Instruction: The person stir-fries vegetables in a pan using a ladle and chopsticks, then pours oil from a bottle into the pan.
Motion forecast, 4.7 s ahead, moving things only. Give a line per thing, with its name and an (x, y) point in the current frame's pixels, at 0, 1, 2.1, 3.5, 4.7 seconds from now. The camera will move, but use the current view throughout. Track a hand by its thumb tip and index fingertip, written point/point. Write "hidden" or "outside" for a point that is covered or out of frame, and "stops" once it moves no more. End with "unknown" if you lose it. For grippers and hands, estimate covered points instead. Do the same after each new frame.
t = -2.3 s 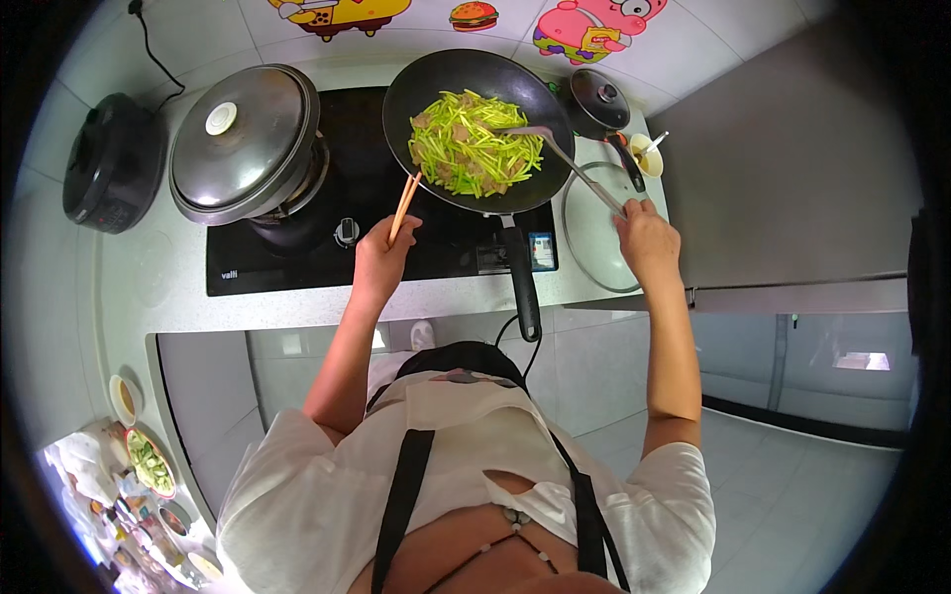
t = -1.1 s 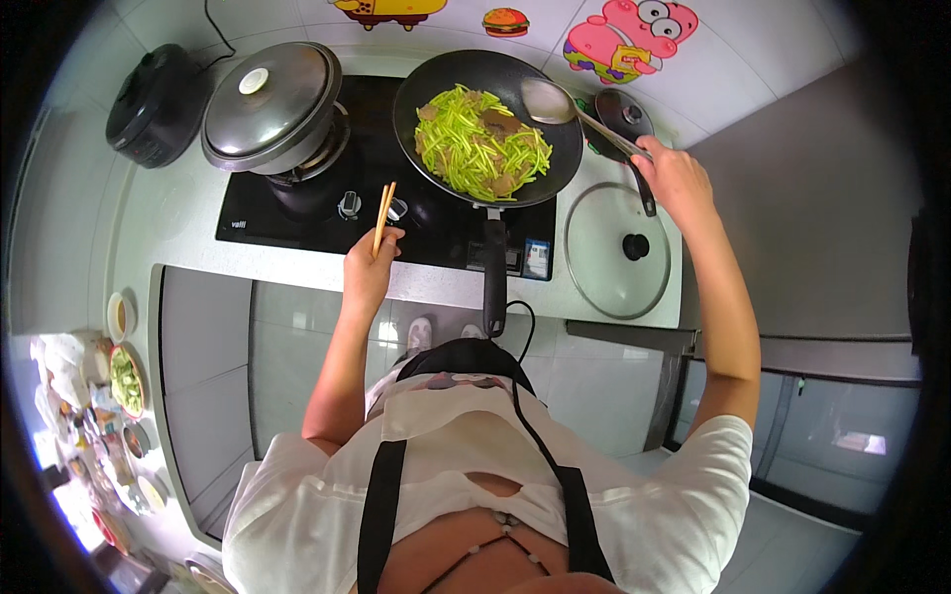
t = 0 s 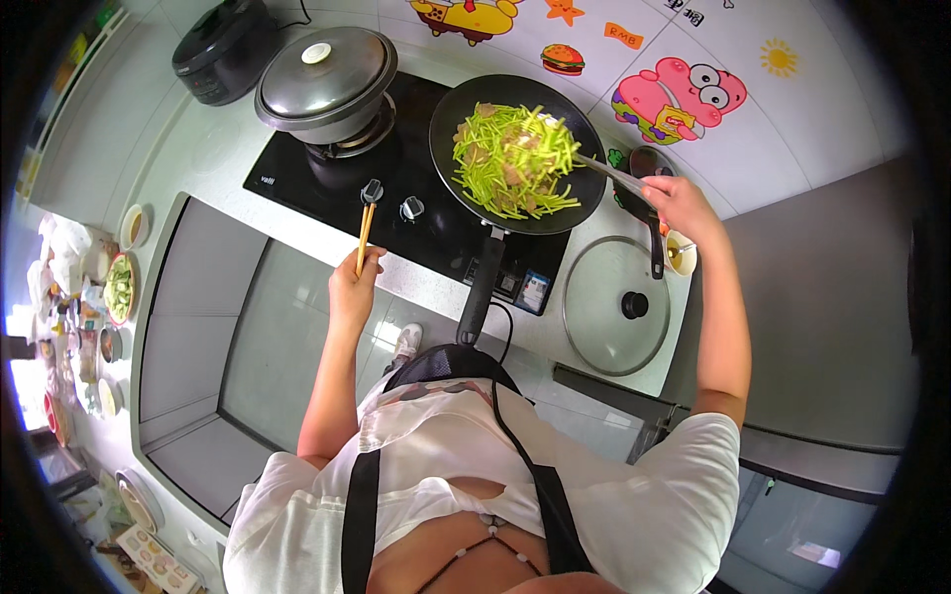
long metal spatula: (594, 165) (580, 183) (556, 200) (593, 174) (595, 171)
pair of wooden chopsticks: (364, 239) (368, 222) (366, 222) (374, 223) (362, 228)
green vegetable stalks with meat slices: (514, 159) (506, 164) (496, 154) (498, 163) (509, 154)
right hand: (644, 193)/(642, 188) (621, 217)/(619, 210) (583, 223)/(582, 222) (651, 227)/(655, 210) (643, 201)/(641, 199)

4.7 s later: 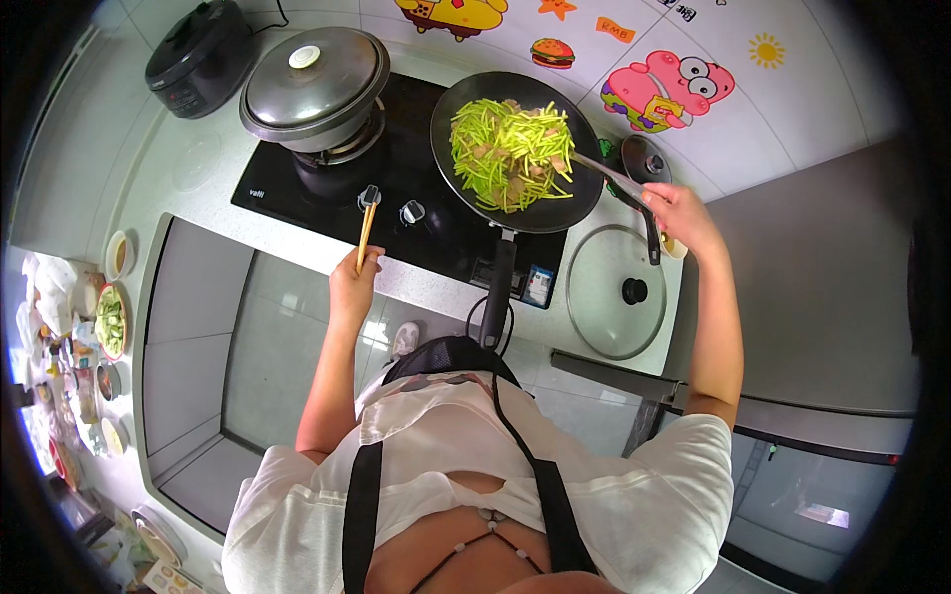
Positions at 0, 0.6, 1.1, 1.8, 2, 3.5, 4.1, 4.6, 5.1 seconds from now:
long metal spatula: (596, 166) (608, 155) (555, 200) (601, 151) (617, 154) (610, 159) (570, 200) (608, 163) (587, 210)
right hand: (644, 195)/(641, 192) (643, 194)/(649, 181) (589, 214)/(580, 219) (645, 198)/(650, 186) (651, 188)/(659, 181) (645, 194)/(649, 190) (611, 221)/(602, 224) (650, 203)/(654, 196) (636, 217)/(632, 224)

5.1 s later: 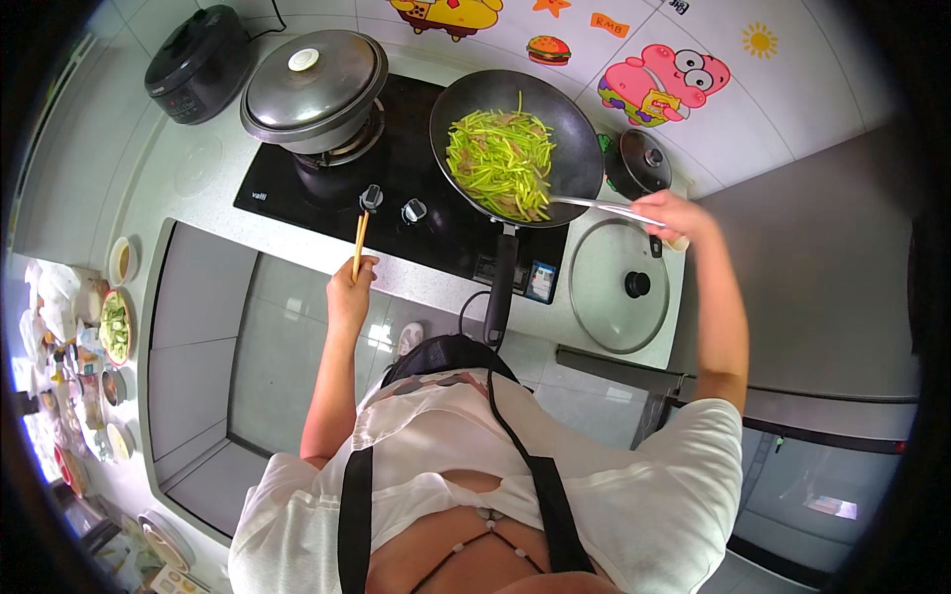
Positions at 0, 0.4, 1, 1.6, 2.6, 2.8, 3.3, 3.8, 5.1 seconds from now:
long metal spatula: (585, 203) (565, 181) (607, 150) (524, 175) (544, 182) (612, 201) (606, 195) (620, 158) (601, 175)
pair of wooden chopsticks: (360, 247) (353, 243) (360, 245) (365, 243) (375, 237) (390, 234) (391, 237) (376, 245) (382, 291)
green vegetable stalks with meat slices: (499, 162) (500, 143) (497, 148) (503, 159) (523, 163) (525, 165) (524, 163) (510, 153) (499, 165)
left hand: (367, 262)/(372, 262) (363, 259)/(368, 256) (369, 262)/(373, 259) (372, 259)/(377, 255) (382, 254)/(387, 252) (396, 251)/(400, 250) (398, 253)/(404, 249) (383, 261)/(387, 258) (397, 305)/(400, 300)
right hand: (634, 209)/(630, 216) (598, 207)/(595, 207) (648, 195)/(655, 185) (610, 231)/(583, 206) (618, 228)/(611, 206) (677, 250)/(674, 229) (653, 228)/(649, 207) (664, 202)/(665, 188) (655, 188)/(642, 182)

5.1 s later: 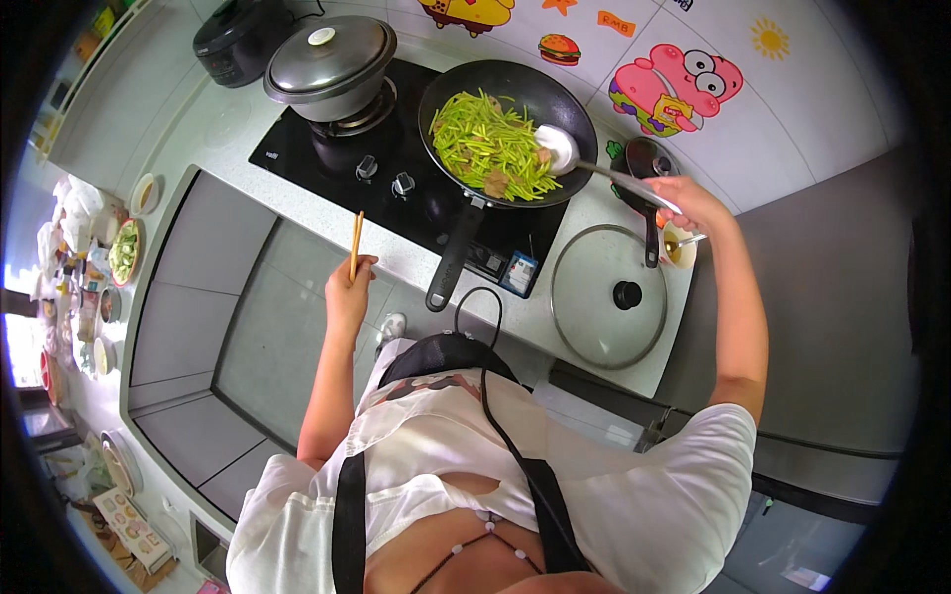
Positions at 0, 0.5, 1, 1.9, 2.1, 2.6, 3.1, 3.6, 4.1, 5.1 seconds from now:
long metal spatula: (597, 169) (559, 183) (537, 117) (557, 125) (514, 144) (521, 135) (535, 190) (587, 192) (602, 166) (593, 144)
pair of wooden chopsticks: (355, 248) (333, 224) (335, 195) (358, 181) (349, 184) (342, 193) (358, 193) (366, 196) (349, 199) (349, 202)
green vegetable stalks with meat slices: (492, 147) (492, 134) (483, 130) (500, 135) (494, 138) (496, 142) (495, 138) (494, 140) (490, 133) (499, 139)
left hand: (366, 264)/(371, 262) (340, 240)/(347, 239) (338, 211)/(345, 211) (359, 197)/(367, 201) (351, 201)/(360, 203) (346, 210)/(353, 210) (359, 210)/(368, 210) (368, 214)/(376, 213) (355, 216)/(362, 217) (352, 219)/(359, 220)
right hand: (654, 187)/(642, 182) (589, 219)/(588, 210) (568, 178)/(578, 162) (568, 175)/(577, 151) (526, 201)/(533, 176) (535, 184)/(545, 164) (614, 258)/(606, 229) (657, 228)/(654, 211) (669, 198)/(664, 183) (631, 200)/(630, 198)

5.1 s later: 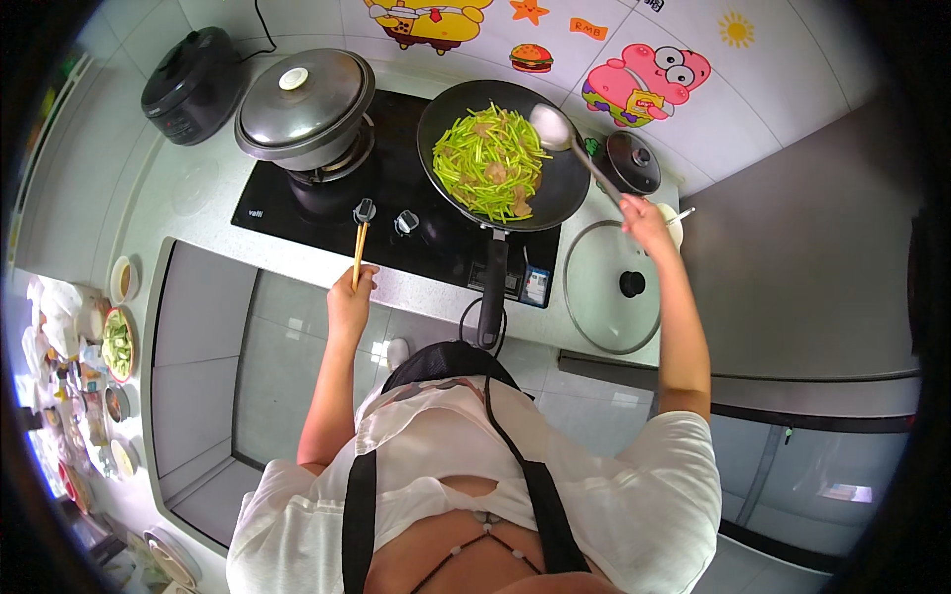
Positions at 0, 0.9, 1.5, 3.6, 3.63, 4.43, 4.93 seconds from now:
long metal spatula: (580, 153) (590, 182) (555, 186) (559, 201) (563, 202) (581, 193) (598, 188)
pair of wooden chopsticks: (360, 255) (359, 256) (355, 257) (375, 299) (377, 308) (390, 360) (384, 319)
green vegetable stalks with meat slices: (489, 162) (481, 169) (489, 162) (503, 167) stops
left hand: (368, 272)/(372, 271) (368, 272)/(373, 270) (363, 274)/(368, 272) (392, 306)/(394, 303) (394, 314)/(396, 310) (411, 364)/(410, 359) (403, 326)/(404, 321)
right hand: (624, 201)/(620, 198) (643, 208)/(636, 218) (603, 220)/(591, 226) (617, 231)/(605, 211) (621, 228)/(609, 209) (640, 209)/(627, 192) (650, 201)/(640, 186)

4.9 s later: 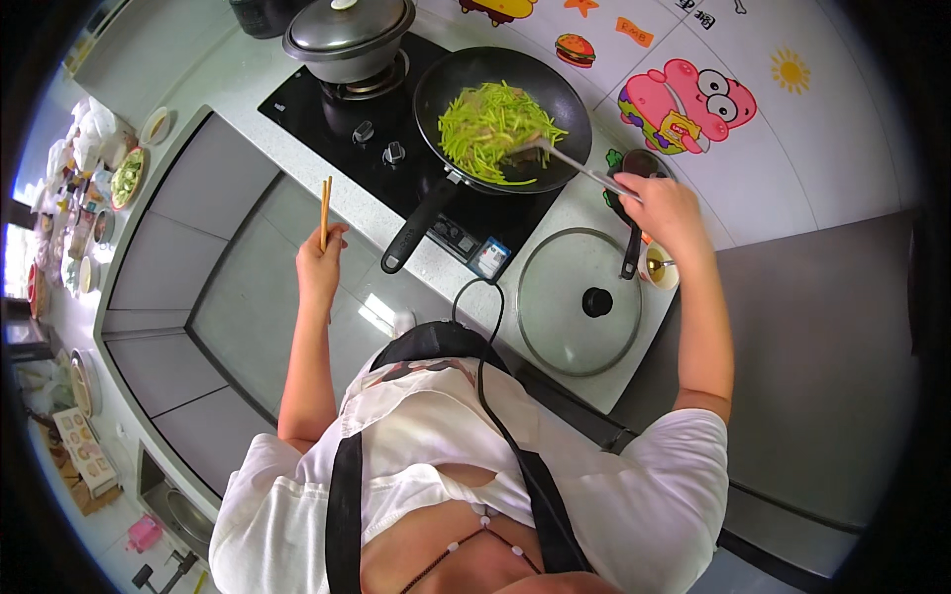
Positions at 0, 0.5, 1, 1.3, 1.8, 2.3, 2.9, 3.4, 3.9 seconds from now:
long metal spatula: (574, 165) (561, 166) (572, 114) (541, 132) (558, 166) (524, 134) stops
pair of wooden chopsticks: (324, 218) (315, 220) (305, 234) (310, 236) (298, 232) (482, 244) (524, 160) (521, 152) (576, 171)
left hand: (337, 230)/(343, 230) (328, 231)/(334, 230) (319, 245)/(326, 243) (327, 244)/(331, 241) (290, 195)/(326, 190) (460, 186)/(505, 187) (319, 224)/(340, 215) (289, 235)/(308, 224) (305, 223)/(323, 216)
right hand: (631, 199)/(627, 182) (639, 182)/(633, 169) (626, 155)/(623, 146) (576, 179)/(577, 163) (587, 233)/(596, 209) (502, 273)/(510, 230) (529, 148)/(520, 148) (531, 138)/(520, 143) (601, 159)/(580, 160)

